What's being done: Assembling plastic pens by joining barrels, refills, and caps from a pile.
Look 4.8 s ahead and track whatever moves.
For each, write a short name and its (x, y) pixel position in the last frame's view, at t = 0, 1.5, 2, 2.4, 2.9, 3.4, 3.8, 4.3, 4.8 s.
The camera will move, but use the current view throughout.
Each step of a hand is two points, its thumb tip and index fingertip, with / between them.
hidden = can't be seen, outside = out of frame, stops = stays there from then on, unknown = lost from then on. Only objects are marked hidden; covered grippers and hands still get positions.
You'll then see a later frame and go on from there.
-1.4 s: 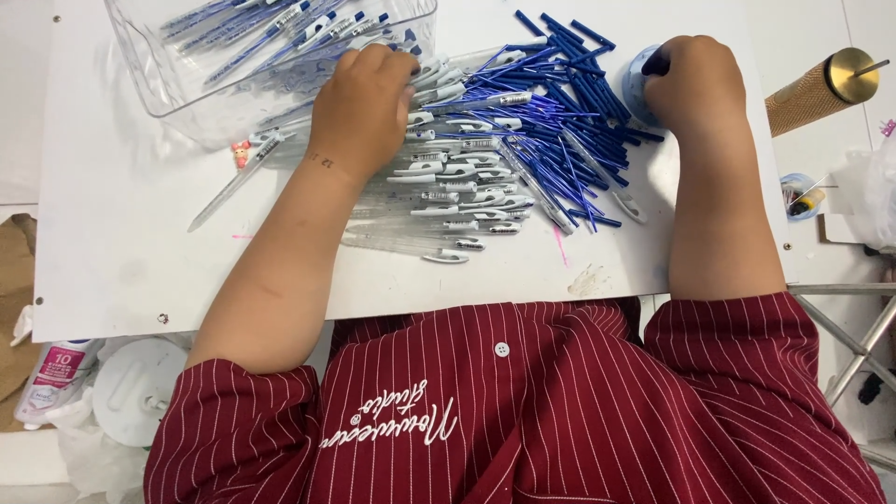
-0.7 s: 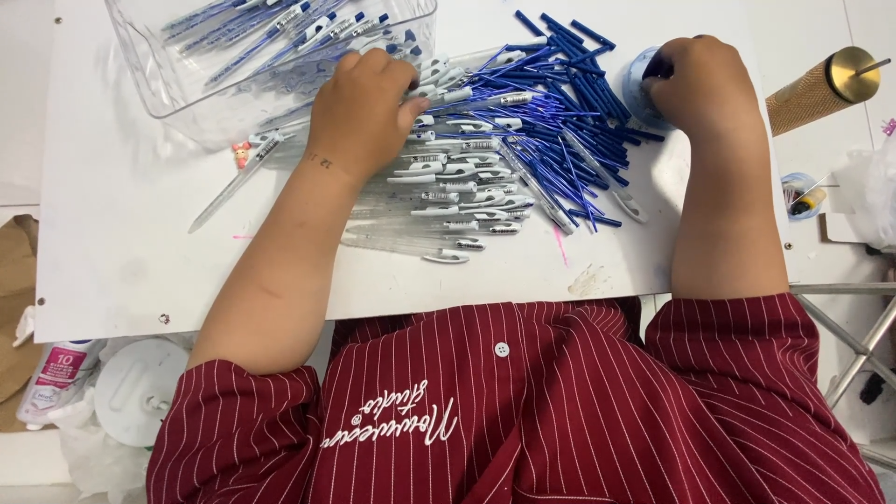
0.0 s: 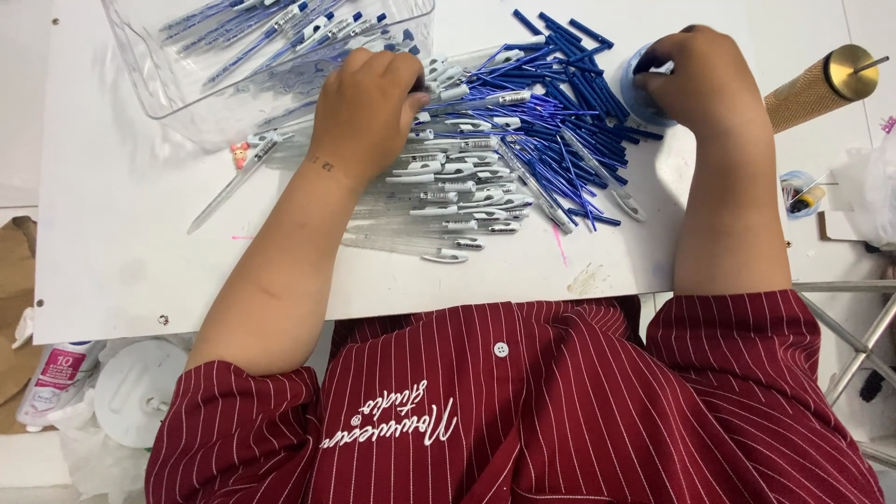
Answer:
clear pen barrel with white clip: hidden (439, 96) (458, 119) (458, 121) (457, 119) (439, 101) (431, 95) (431, 97) (450, 111)
left hand: (423, 99)/(411, 91) (449, 103)/(450, 91) (477, 122)/(481, 106) (477, 125)/(483, 110) (481, 128)/(483, 112) (461, 107)/(464, 86) (443, 105)/(462, 75) (447, 107)/(465, 79) (464, 119)/(484, 93)
right hand: (642, 79)/(643, 67) (660, 30)/(647, 33) (521, 121)/(513, 113) (524, 120)/(518, 111) (519, 115)/(511, 97) (533, 109)/(534, 92) (615, 43)/(607, 47) (626, 32)/(618, 38) (538, 102)/(525, 71)

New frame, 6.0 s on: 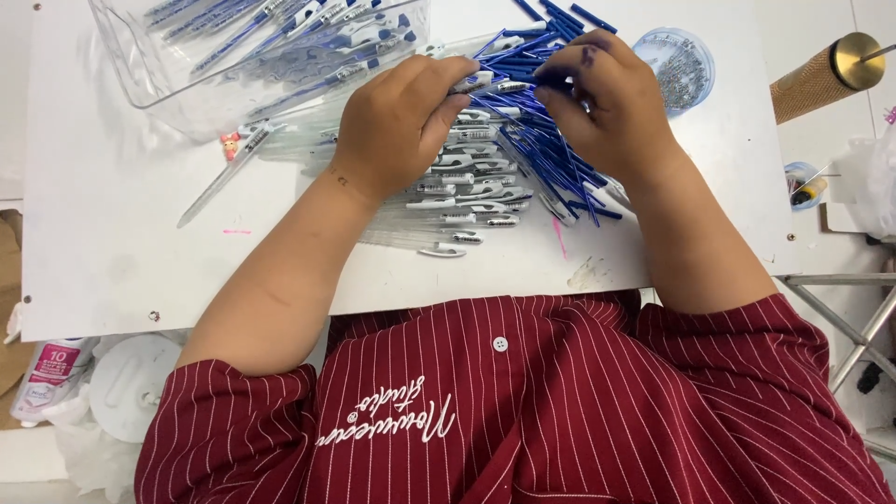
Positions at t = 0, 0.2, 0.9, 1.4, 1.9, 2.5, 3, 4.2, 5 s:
clear pen barrel with white clip: (445, 88) (447, 90) (462, 105) (464, 105) (469, 91) (468, 92) (473, 101) (480, 105) hidden
short blue plastic tube: (549, 80) (525, 79) (521, 102) hidden hidden hidden hidden hidden hidden
left hand: (463, 96)/(472, 68) (464, 99)/(475, 71) (475, 114)/(487, 95) (478, 118)/(489, 93) (482, 118)/(481, 74) (472, 103)/(475, 85) (482, 115)/(484, 92) (491, 123)/(483, 100) (429, 71)/(429, 60)
right hand: (539, 90)/(546, 72) (544, 86)/(548, 70) (517, 103)/(521, 94) (519, 103)/(520, 100) (544, 83)/(541, 77) (551, 75)/(553, 70) (532, 99)/(533, 91) (546, 88)/(546, 95) outside

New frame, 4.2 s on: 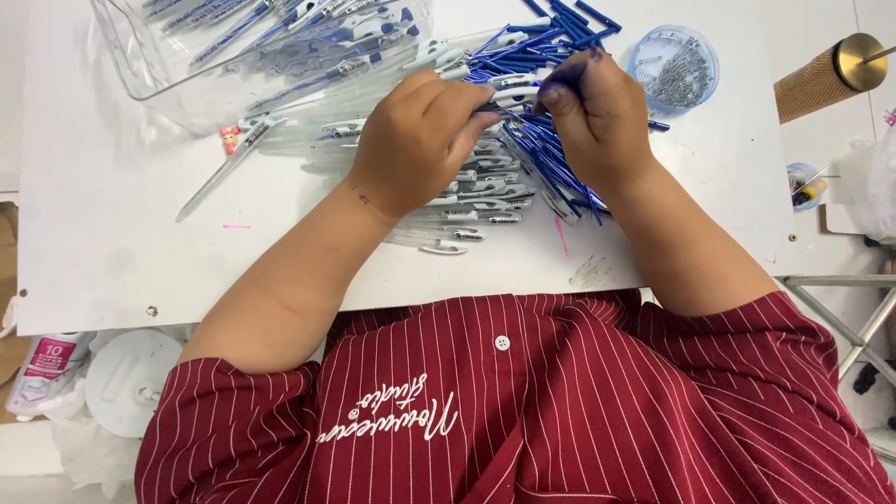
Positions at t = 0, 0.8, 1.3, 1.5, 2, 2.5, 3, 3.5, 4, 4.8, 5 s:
clear pen barrel with white clip: hidden hidden hidden hidden (449, 86) (471, 101) (455, 77) (455, 80) (457, 84) (447, 65) (447, 67)
thin blue ink refill: hidden hidden hidden hidden hidden hidden hidden (542, 64) (518, 73) hidden hidden
left hand: (495, 119)/(488, 96) (433, 66)/(432, 55) (430, 95)/(421, 83) (434, 88)/(424, 76) (471, 100)/(468, 75) (478, 114)/(481, 90) (463, 86)/(461, 69) (463, 90)/(464, 69) (464, 94)/(468, 74) (458, 78)/(447, 54) (459, 82)/(452, 59)
right hand: (551, 84)/(550, 92) outside (671, 51)/(668, 43) (649, 61)/(652, 41) (585, 46)/(579, 37) (524, 97)/(525, 86) (532, 113)/(540, 98) (551, 67)/(553, 78) (559, 65)/(555, 58) (573, 82)/(576, 78) (569, 92)/(577, 85)

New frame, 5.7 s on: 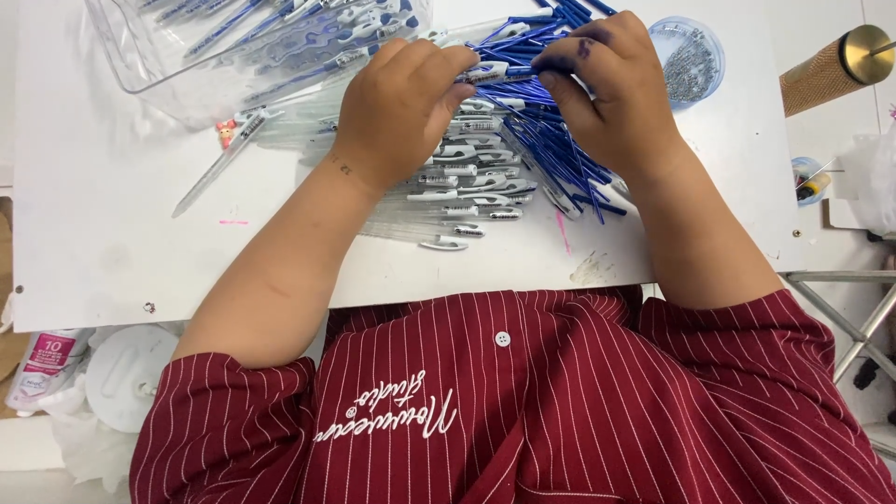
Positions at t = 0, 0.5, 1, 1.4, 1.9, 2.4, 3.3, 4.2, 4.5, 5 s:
clear pen barrel with white clip: (459, 74) (470, 94) (477, 88) (486, 99) hidden hidden hidden hidden hidden hidden
clear pen barrel with white clip and barcode: (491, 77) (491, 77) (491, 77) (491, 77) (491, 77) (491, 77) (477, 76) (485, 22) (462, 16) (503, 34)
left hand: (468, 86)/(470, 64) (478, 104)/(482, 87) (483, 100)/(482, 78) (494, 109)/(489, 90) (415, 37)/(421, 18) (432, 83)/(424, 77) (415, 74)/(415, 71) (411, 56)/(423, 50) (421, 62)/(420, 49) (414, 64)/(426, 62)
right hand: (546, 67)/(538, 60) (535, 86)/(528, 72) (535, 85)/(536, 74) (537, 77)/(536, 111) (572, 40)/(575, 23) (663, 4)/outside (652, 66)/(648, 54) (653, 69)/(650, 59) (657, 67)/(658, 64) (673, 15)/(681, 16)

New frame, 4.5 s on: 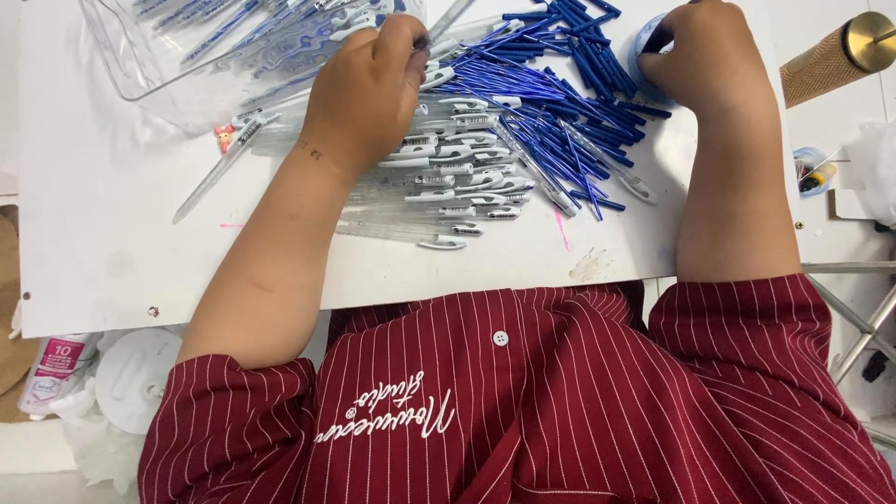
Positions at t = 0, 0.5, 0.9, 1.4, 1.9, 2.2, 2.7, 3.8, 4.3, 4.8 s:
clear pen barrel with white clip and barcode: (451, 17) (492, 34) (491, 33) (493, 35) (493, 33) (498, 35) (499, 65) (486, 28) (489, 28) (501, 37)
left hand: (416, 62)/(415, 49) (409, 64)/(421, 62) (416, 63)/(422, 61) (418, 66)/(423, 61) (423, 65)/(422, 59) (419, 68)/(428, 66) (411, 83)/(435, 77) (410, 65)/(424, 56) (417, 65)/(428, 58) (423, 72)/(435, 65)
right hand: (656, 61)/(657, 57) (670, 7)/(679, 8) (663, 37)/(673, 21) (667, 49)/(661, 23) (657, 48)/(678, 16) (617, 19)/(615, 19) (578, 58)/(573, 38) unknown

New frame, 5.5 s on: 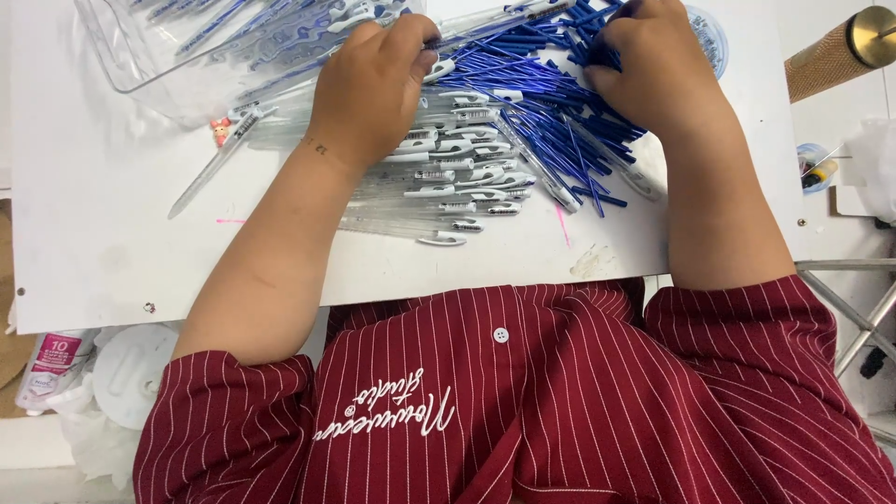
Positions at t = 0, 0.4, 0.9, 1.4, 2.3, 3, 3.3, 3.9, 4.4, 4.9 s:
clear pen barrel with white clip and barcode: (497, 21) (497, 22) (498, 47) (505, 54) (509, 49) hidden hidden hidden hidden hidden
clear pen barrel with white clip: hidden hidden hidden hidden hidden hidden hidden hidden (407, 43) (431, 61)
thin blue ink refill: (497, 22) (497, 23) (491, 49) (497, 55) (500, 51) hidden hidden hidden hidden hidden
short blue plastic tube: hidden (633, 5) (577, 38) hidden hidden hidden hidden hidden hidden hidden
left hand: (425, 55)/(427, 46) (424, 55)/(428, 47) (422, 64)/(429, 58) (426, 70)/(439, 68) (432, 66)/(441, 61) unknown
right hand: (589, 69)/(608, 56) (620, 7)/outside (588, 36)/(575, 27) (578, 53)/(564, 24) (599, 32)/(588, 66) outside (677, 22)/(691, 26) (655, 41)/(653, 31) (653, 43)/(652, 26) (639, 18)/(644, 8)

